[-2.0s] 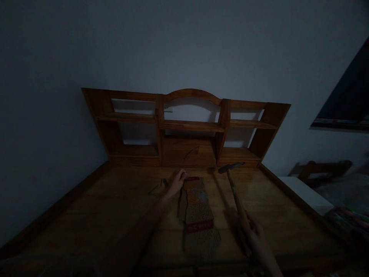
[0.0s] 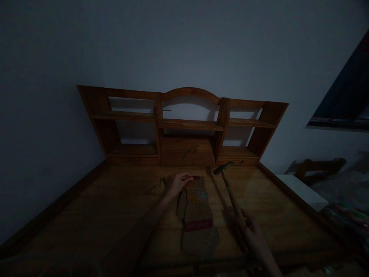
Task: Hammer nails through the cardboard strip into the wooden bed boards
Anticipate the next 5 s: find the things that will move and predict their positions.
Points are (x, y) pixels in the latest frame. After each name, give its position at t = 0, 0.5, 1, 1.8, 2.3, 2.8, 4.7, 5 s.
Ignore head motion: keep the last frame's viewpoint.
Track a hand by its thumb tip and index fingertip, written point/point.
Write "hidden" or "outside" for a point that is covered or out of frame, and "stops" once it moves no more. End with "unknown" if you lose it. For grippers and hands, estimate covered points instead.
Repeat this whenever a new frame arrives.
wooden-handled hammer: (233, 199) (232, 199) (233, 199) (223, 200) (222, 200) (221, 189) (207, 198) (207, 198)
thin metal nail: (191, 178) (191, 180) (180, 187) (183, 184) (192, 177) (192, 179) (189, 180) (189, 181)
left hand: (193, 179)/(193, 178) (194, 181)/(193, 177) (179, 189)/(178, 185) (186, 185)/(183, 181) (193, 178)/(192, 174) (193, 179)/(192, 179) (192, 179)/(191, 184) (191, 179)/(190, 184)
right hand: (235, 214)/(235, 213) (235, 213)/(234, 212) (234, 213)/(232, 212) (223, 210)/(220, 209) (223, 209)/(221, 211) (225, 206)/(227, 201) (212, 215)/(213, 211) (211, 214)/(211, 215)

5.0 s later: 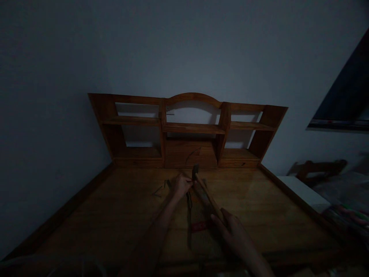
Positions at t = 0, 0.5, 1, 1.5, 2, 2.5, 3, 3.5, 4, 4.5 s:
wooden-handled hammer: (211, 199) (211, 196) (224, 188) (218, 191) (212, 195) (212, 195) (210, 196) (211, 196) stops
right hand: (215, 215)/(215, 216) (215, 209)/(216, 203) (224, 193)/(224, 203) (219, 197)/(218, 204) (215, 202)/(214, 204) (215, 203)/(214, 205) (213, 203)/(213, 207) (214, 204)/(214, 205) (217, 204)/(217, 206) (218, 205)/(218, 207)

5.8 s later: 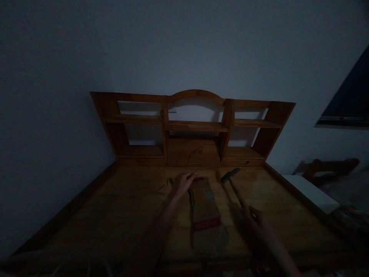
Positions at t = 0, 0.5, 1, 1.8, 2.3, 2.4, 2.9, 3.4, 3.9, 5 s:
wooden-handled hammer: (240, 198) (245, 197) (250, 199) (249, 197) (248, 198) (246, 197) (222, 194) (220, 194) stops
thin metal nail: (167, 182) (167, 182) (168, 173) (196, 180) stops
right hand: (243, 209)/(242, 210) (248, 211)/(243, 212) (253, 210)/(248, 214) (249, 209)/(248, 215) (248, 209)/(246, 216) (245, 209)/(244, 214) (226, 206)/(227, 210) (224, 206)/(225, 210) stops

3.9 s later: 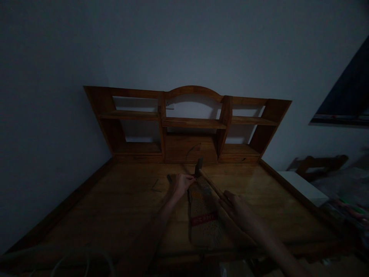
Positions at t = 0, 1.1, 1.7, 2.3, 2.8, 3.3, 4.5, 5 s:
wooden-handled hammer: (216, 190) (216, 189) (216, 189) (216, 188) (233, 187) (229, 186) (235, 191) (237, 194)
right hand: (221, 200)/(221, 204) (221, 199)/(221, 202) (221, 199)/(220, 200) (222, 199)/(222, 202) (235, 198)/(236, 202) (232, 196)/(232, 201) (239, 201)/(234, 203) (238, 202)/(235, 205)

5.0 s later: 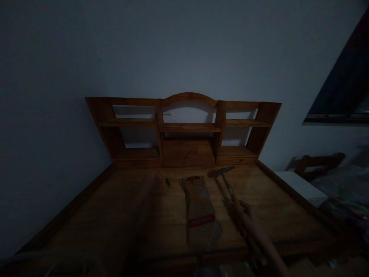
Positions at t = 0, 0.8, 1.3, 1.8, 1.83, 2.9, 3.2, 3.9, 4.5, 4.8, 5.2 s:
wooden-handled hammer: (232, 195) (231, 192) (231, 192) (229, 191) (228, 190) (212, 194) stops
right hand: (234, 203)/(231, 205) (232, 202)/(231, 204) (231, 201)/(230, 203) (230, 201)/(230, 202) (230, 202)/(230, 201) (220, 208)/(219, 208) stops

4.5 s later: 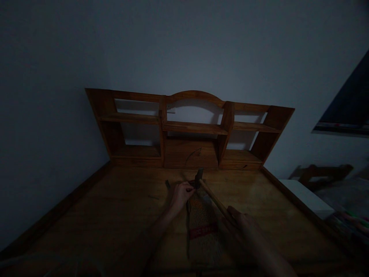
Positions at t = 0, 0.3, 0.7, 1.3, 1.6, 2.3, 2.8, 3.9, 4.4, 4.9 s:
wooden-handled hammer: (217, 202) (217, 203) (217, 202) (216, 202) (224, 202) (236, 199) (240, 198) stops
left hand: (194, 189)/(196, 191) (194, 190)/(196, 191) (194, 190)/(196, 191) (194, 190)/(196, 191) (195, 189)/(196, 188) (194, 188)/(197, 189) (195, 190)/(197, 181) (170, 178)/(174, 174) unknown
right hand: (225, 219)/(223, 219) (226, 220)/(224, 218) (225, 221)/(224, 220) (226, 221)/(224, 219) (230, 216)/(229, 215) (239, 211)/(236, 213) stops

